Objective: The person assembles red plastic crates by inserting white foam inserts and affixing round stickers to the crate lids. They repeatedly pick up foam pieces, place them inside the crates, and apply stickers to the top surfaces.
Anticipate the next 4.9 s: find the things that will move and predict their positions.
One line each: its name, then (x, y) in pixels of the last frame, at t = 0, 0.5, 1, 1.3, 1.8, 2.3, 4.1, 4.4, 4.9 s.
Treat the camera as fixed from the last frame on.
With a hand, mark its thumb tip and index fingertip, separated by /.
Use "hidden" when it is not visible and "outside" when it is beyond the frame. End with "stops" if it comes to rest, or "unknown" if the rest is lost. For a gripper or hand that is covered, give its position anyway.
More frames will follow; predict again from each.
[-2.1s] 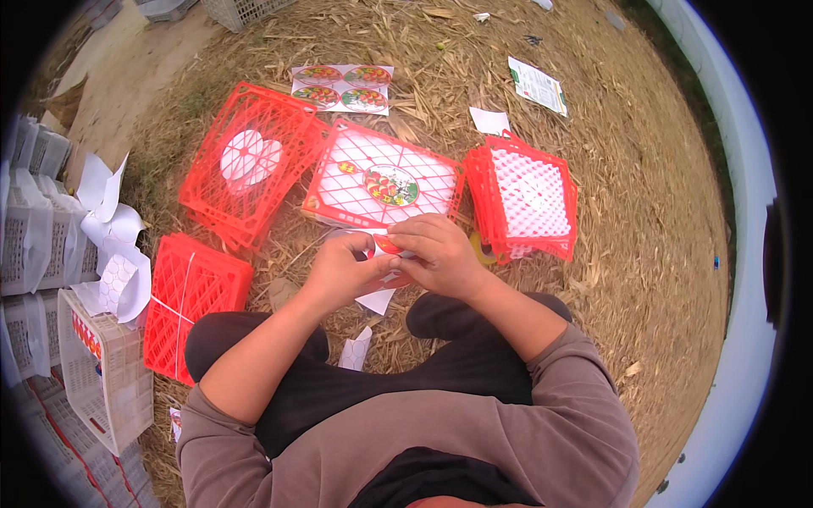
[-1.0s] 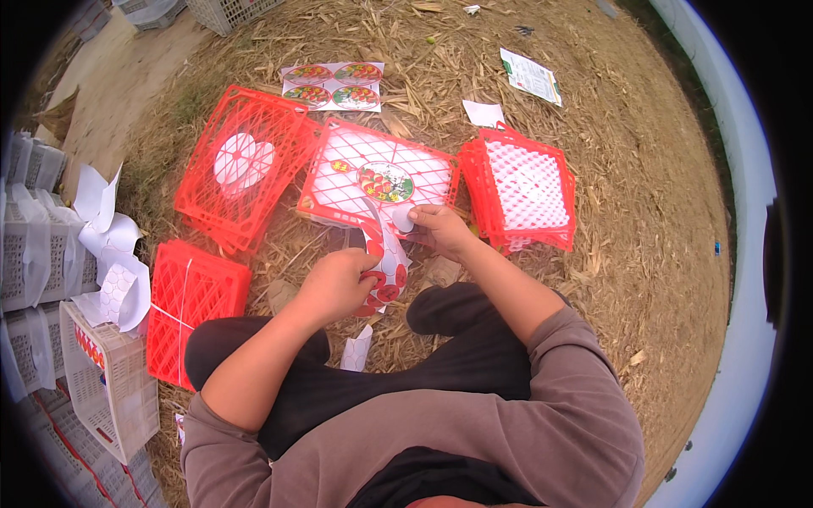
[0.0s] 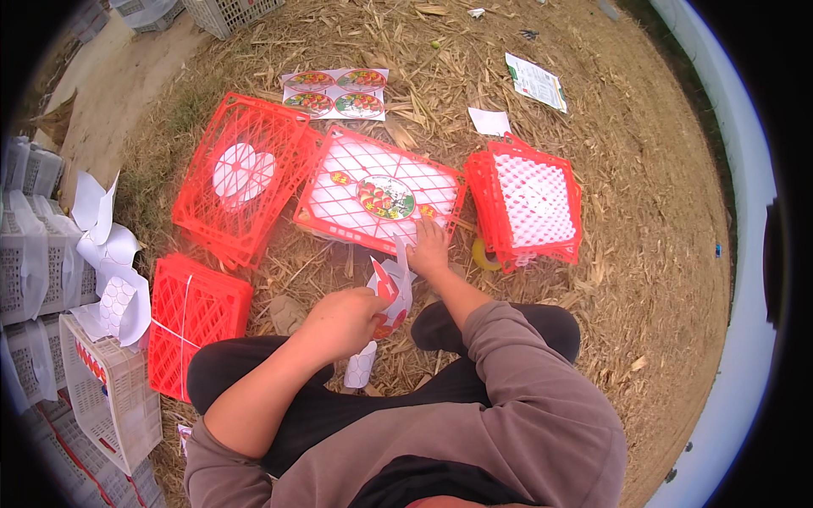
red plastic lattice lid: (381, 193) (381, 193) (402, 135) (447, 90) (398, 146) (382, 160) (338, 167) (332, 165) (385, 151)
sheets of round red stickers: (391, 290) (387, 296) (381, 295) (375, 299) (380, 299) (373, 308) (354, 295) (355, 296) (349, 290)
white foam net sheet: (381, 193) (381, 193) (397, 141) (429, 88) (398, 146) (382, 163) hidden hidden (389, 148)
white foam net sheet: hidden hidden (384, 156) (411, 126) hidden hidden (323, 150) (312, 149) (324, 160)
left hand: (374, 320)/(379, 311) (371, 325)/(372, 316) (368, 308)/(371, 298) (367, 307)/(372, 292) (365, 303)/(387, 268) (360, 311)/(382, 286) (367, 250)/(364, 245) (370, 258)/(360, 248) (329, 243)/(329, 252)
right hand: (408, 248)/(420, 219) (406, 257)/(400, 221) (443, 199)/(435, 173) (466, 189)/(461, 154) (456, 219)/(444, 186) (437, 227)/(428, 188) (393, 265)/(377, 223) (384, 272)/(371, 227) (436, 217)/(424, 188)

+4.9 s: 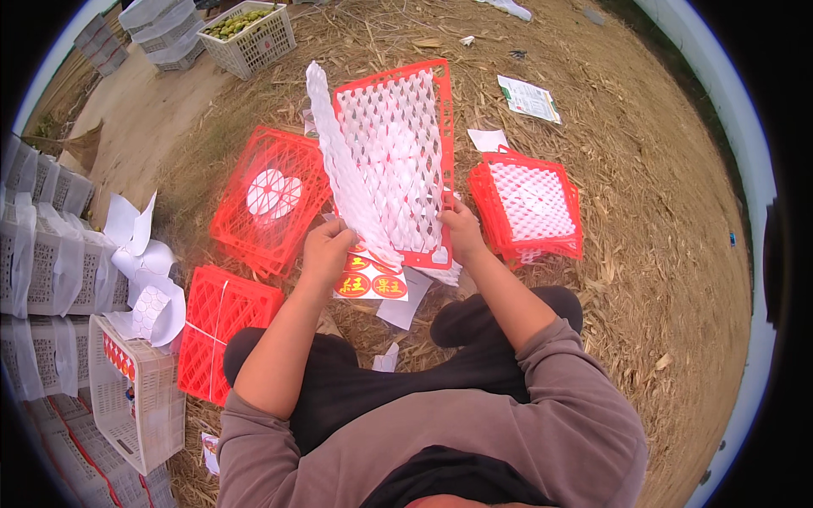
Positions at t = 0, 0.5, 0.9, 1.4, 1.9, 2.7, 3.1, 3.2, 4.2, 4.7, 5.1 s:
red plastic lattice lid: (394, 165) (538, 183) (537, 197) stops
red plastic lattice lid: (271, 194) (271, 194) (271, 194) (271, 194) (271, 194) (271, 194) (271, 194) (271, 194) (274, 195) (231, 138) (369, 162)
sheets of round red stickers: (370, 277) (366, 274) (359, 308) (384, 328) (393, 291) (393, 286) (395, 291) (403, 291) (362, 343) (398, 321) (414, 316)
white foam net sheet: (396, 163) (538, 183) (537, 197) stops
white foam net sheet: (346, 171) (423, 160) (433, 205) (364, 211) (418, 212) (389, 149) (387, 209) stops
left hand: (352, 237)/(352, 245) (348, 236)/(343, 245) (363, 268)/(357, 274) (389, 302)/(392, 297) (387, 327)/(394, 327) (389, 335)/(391, 333) (383, 341)/(387, 338) (382, 339)/(386, 336) (396, 359)/(397, 359) (391, 355)/(391, 353) (397, 350)/(394, 347)
right hand: (440, 215)/(429, 194) (526, 209)/(520, 205) (429, 219)/(435, 196) (392, 245)/(383, 241) (432, 240)/(418, 212) (433, 205)/(418, 187) (415, 250)/(398, 232) (419, 253)/(403, 233) (305, 244)/(291, 240) (289, 159)/(273, 152) (441, 199)/(433, 196)

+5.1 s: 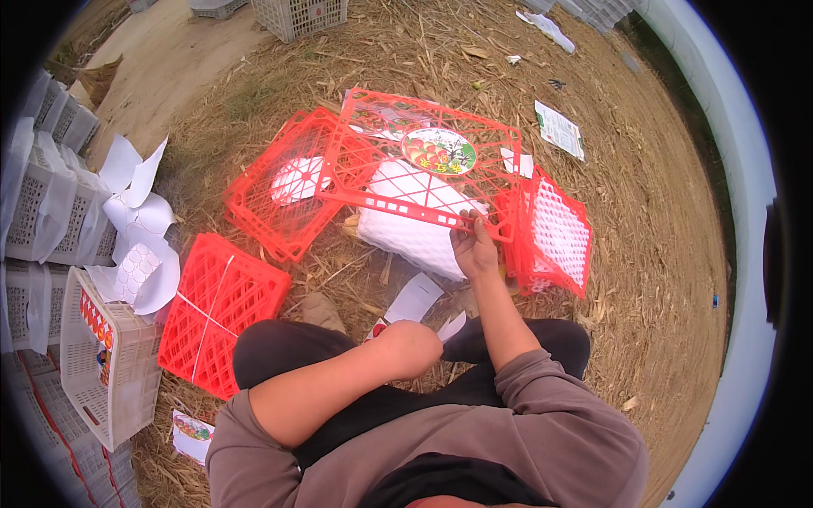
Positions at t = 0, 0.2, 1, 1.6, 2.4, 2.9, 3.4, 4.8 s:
red plastic lattice lid: (423, 163) (420, 199) (422, 215) (429, 213) stops
sheets of round red stickers: (438, 330) (439, 332) (421, 316) (432, 329) (427, 311) (464, 277) (463, 259) (433, 278)
small round red sticker: hidden hidden hidden hidden hidden hidden (468, 276) (449, 275)
left hand: (416, 362)/(413, 358) (413, 361)/(412, 358) (408, 357)/(402, 354) (401, 358)/(401, 355) (402, 341)/(404, 339) (435, 280)/(442, 258) (443, 277)/(435, 219) (438, 299)/(440, 283)
right hand: (479, 216)/(471, 211) (463, 250)/(456, 246) (446, 262)/(438, 269) (412, 230)/(421, 207) (399, 225)/(403, 209) (521, 250)/(480, 234) (507, 226)/(490, 219) (456, 289)/(453, 279)

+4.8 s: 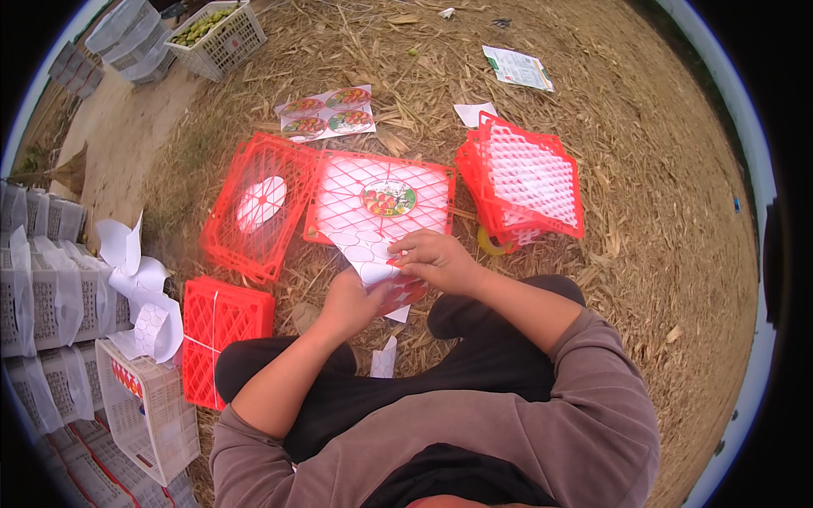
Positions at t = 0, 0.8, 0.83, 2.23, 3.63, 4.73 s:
sheets of round red stickers: (377, 267) (417, 317) (416, 317) (397, 285) (402, 255) (384, 265)
small round red sticker: (396, 259) (369, 191) (363, 189) (342, 192) stops
small round red sticker: hidden hidden hidden hidden (375, 233) (372, 255)
left hand: (389, 286)/(390, 269) (383, 347)/(397, 345) (382, 347)/(396, 345) (375, 304)/(374, 295) (374, 257)/(370, 271) (384, 283)/(391, 268)
right hand: (404, 272)/(399, 263) (372, 199)/(373, 192) (362, 195)/(363, 186) (347, 204)/(345, 203) (418, 223)/(416, 215) (392, 263)/(387, 256)

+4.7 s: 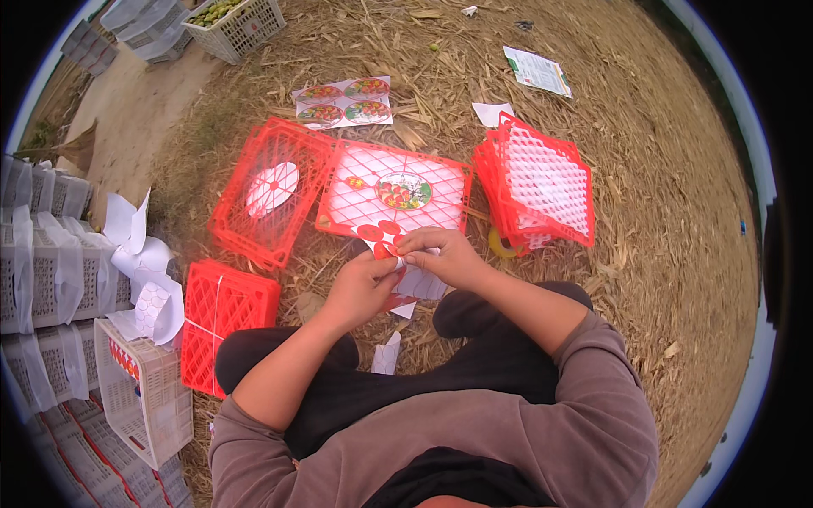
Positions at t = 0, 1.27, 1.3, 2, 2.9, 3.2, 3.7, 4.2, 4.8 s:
red plastic lattice lid: (395, 192) (395, 192) (395, 192) (395, 192) (395, 192) (388, 151) (401, 165) (400, 143) (390, 149)
sheets of round red stickers: (398, 259) (369, 258) (369, 258) (378, 259) (390, 270) (400, 272) (388, 269) hidden hidden
white foam net sheet: (395, 192) (395, 192) (395, 192) (395, 192) (395, 192) (386, 156) (401, 165) (399, 149) (389, 157)
white foam net sheet: hidden hidden hidden hidden hidden (377, 186) (386, 174) (395, 161) (380, 169)
small round red sticker: (390, 249) (443, 199) (442, 199) (446, 200) (446, 200) hidden hidden hidden hidden
left hand: (396, 277)/(404, 264) (349, 274)/(356, 262) (349, 274)/(356, 262) (358, 276)/(366, 266) (371, 294)/(378, 288) (381, 296)/(387, 289) (372, 296)/(384, 284) (363, 251)/(375, 188) (363, 221)/(379, 170)
right hand: (405, 258)/(401, 250) (442, 204)/(447, 203) (442, 204)/(446, 204) (419, 229)/(440, 204) (414, 242)/(401, 221) (430, 186)/(423, 168) (438, 209)/(431, 192) (462, 195)/(451, 176) (459, 214)/(446, 192)

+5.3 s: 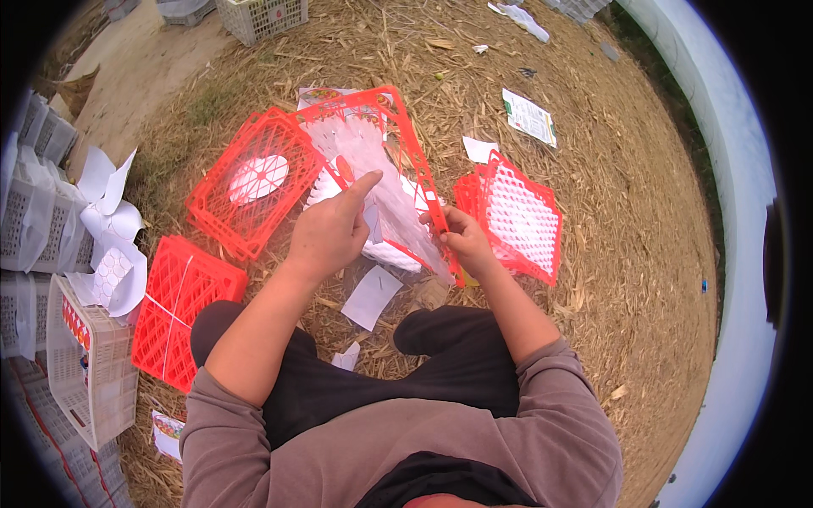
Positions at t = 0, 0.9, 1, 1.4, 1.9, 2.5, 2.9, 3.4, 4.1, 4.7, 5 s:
red plastic lattice lid: (381, 178) (485, 166) (525, 162) (553, 217) (536, 229) stops
red plastic lattice lid: (258, 179) (258, 179) (258, 179) (258, 179) (258, 179) (258, 179) (258, 179) (256, 178) (235, 145) (381, 185) (373, 209)
sheets of round red stickers: (361, 203) (313, 203) (312, 216) (320, 226) (334, 239) (342, 252) (354, 277) (356, 325) (370, 307) stops
white foam net sheet: (379, 175) (482, 166) (524, 162) (552, 213) (536, 229) stops
white foam net sheet: (381, 197) (375, 186) (374, 182) (358, 193) (356, 186) (381, 203) (370, 211) stops
left hand: (358, 219)/(374, 176) (320, 208)/(324, 199) (316, 205)/(319, 196) (319, 205)/(321, 197) (337, 229)/(339, 221) (338, 283)/(352, 270) (347, 320)/(359, 306) (361, 359)/(360, 357) (353, 345)/(360, 340) stops
right hand: (438, 238)/(425, 217) (526, 194)/(519, 183) (559, 202)/(556, 196) (541, 247)/(533, 245) (365, 270)/(372, 216) (382, 242)/(363, 223) (373, 256)/(362, 229) (290, 237)/(270, 227) (265, 163)/(256, 157) (427, 229)/(422, 225) (408, 249)/(402, 245)

